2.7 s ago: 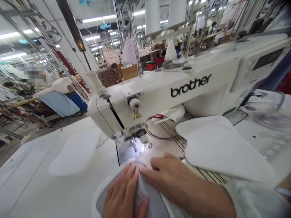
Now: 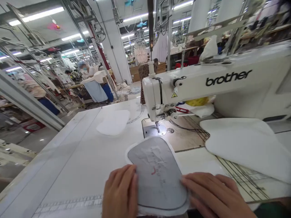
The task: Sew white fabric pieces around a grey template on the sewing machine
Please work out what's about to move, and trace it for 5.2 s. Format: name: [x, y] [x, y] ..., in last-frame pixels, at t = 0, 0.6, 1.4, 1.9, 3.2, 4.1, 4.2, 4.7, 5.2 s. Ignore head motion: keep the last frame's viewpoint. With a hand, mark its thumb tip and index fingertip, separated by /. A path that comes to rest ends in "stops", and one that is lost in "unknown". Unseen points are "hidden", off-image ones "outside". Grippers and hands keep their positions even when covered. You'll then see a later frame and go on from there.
grey template on white fabric: [157, 176] [156, 176] [155, 176] [155, 175] [160, 165] [160, 168] [157, 164] [144, 138] [146, 133]
left hand: [134, 179]/[137, 167] [125, 189]/[128, 176] [122, 192]/[128, 177] [123, 192]/[128, 177] [159, 171]/[165, 152] [164, 171]/[167, 152] [165, 169]/[166, 154] [150, 139]/[153, 129] [152, 134]/[155, 128]

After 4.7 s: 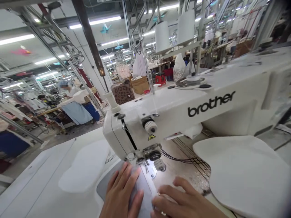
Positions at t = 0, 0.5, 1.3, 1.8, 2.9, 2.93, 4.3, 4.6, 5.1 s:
grey template on white fabric: [126, 193] [128, 186] [127, 184] [125, 181] [118, 182] [118, 182] [117, 200] [118, 201] [120, 204]
left hand: [137, 189]/[139, 172] [139, 180]/[141, 168] [139, 175]/[139, 169] [138, 171]/[136, 171] [134, 177]/[144, 176] [135, 177]/[144, 175] [136, 185]/[145, 171] [136, 184]/[143, 170] [138, 186]/[144, 172]

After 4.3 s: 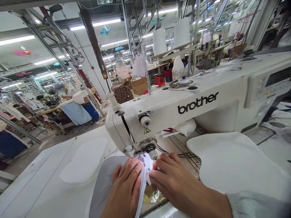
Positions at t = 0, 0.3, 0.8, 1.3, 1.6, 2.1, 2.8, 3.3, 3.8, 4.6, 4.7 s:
grey template on white fabric: [116, 191] [118, 192] [120, 194] [122, 195] [122, 191] [124, 192] [121, 183] [120, 178] [122, 178] [121, 177] [121, 176]
left hand: [135, 178]/[142, 165] [134, 177]/[141, 165] [136, 179]/[142, 167] [136, 176]/[138, 163] [135, 177]/[139, 162] [136, 180]/[140, 166] [134, 166]/[137, 159] [136, 176]/[142, 171] [136, 178]/[141, 171] [136, 178]/[143, 174] [137, 179]/[143, 175]
right hand: [154, 176]/[155, 183] [156, 175]/[155, 181] [153, 178]/[154, 183] [157, 179]/[152, 184] [157, 184]/[155, 191] [159, 188]/[159, 195] [158, 176]/[149, 176] [157, 179]/[151, 181] [157, 182]/[154, 184] [159, 179]/[152, 183] [159, 180]/[150, 184]

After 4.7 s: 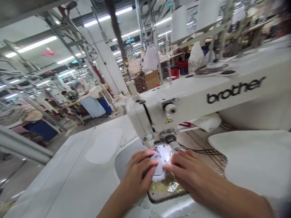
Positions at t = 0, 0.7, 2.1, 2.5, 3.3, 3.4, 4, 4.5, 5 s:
grey template on white fabric: [137, 162] [136, 163] [136, 161] [137, 161] [133, 163] [133, 163] [131, 164] [129, 171] [130, 173]
left hand: [153, 167]/[159, 164] [152, 167]/[159, 164] [151, 170]/[161, 160] [153, 168]/[161, 160] [151, 162]/[157, 155] [150, 162]/[156, 154] [150, 161]/[158, 162] [147, 162]/[156, 159] [146, 163]/[156, 156]
right hand: [176, 171]/[167, 174] [173, 173]/[165, 176] [176, 171]/[171, 180] [175, 169]/[170, 176] [178, 166]/[167, 166] [178, 166]/[166, 165] [176, 167]/[164, 167] [175, 167]/[165, 167] [177, 168]/[168, 169]

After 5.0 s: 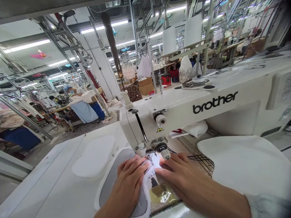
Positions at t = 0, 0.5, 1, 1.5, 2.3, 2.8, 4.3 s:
grey template on white fabric: [122, 185] [128, 190] [134, 192] [138, 191] [146, 199] [147, 198] [144, 194]
left hand: [139, 173]/[150, 165] [141, 176]/[149, 164] [141, 175]/[151, 165] [141, 175]/[149, 164] [145, 176]/[149, 163] [147, 179]/[150, 165] [150, 173]/[149, 160]
right hand: [169, 177]/[161, 178] [167, 175]/[163, 179] [166, 173]/[162, 177] [166, 172]/[165, 179] [171, 177]/[169, 184] [190, 197]/[169, 195] [181, 174]/[171, 183]

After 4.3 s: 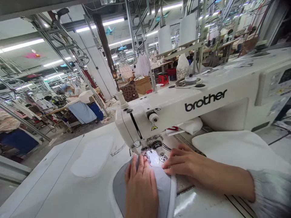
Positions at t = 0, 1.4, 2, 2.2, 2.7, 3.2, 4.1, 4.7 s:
grey template on white fabric: [142, 190] [137, 175] [135, 171] [133, 168] [133, 163] [131, 163] [130, 159] [127, 159]
left hand: [148, 170]/[147, 158] [145, 162]/[147, 162] [144, 166]/[142, 156] [144, 164]/[144, 158] [146, 164]/[143, 164] [145, 167]/[146, 157] [143, 165]/[149, 164] [144, 166]/[150, 165]
right hand: [176, 170]/[167, 179] [164, 178]/[163, 182] [164, 178]/[157, 178] [162, 180]/[155, 178] [161, 182]/[153, 177] [164, 181]/[159, 182] [160, 170]/[151, 168] [160, 169]/[151, 166]

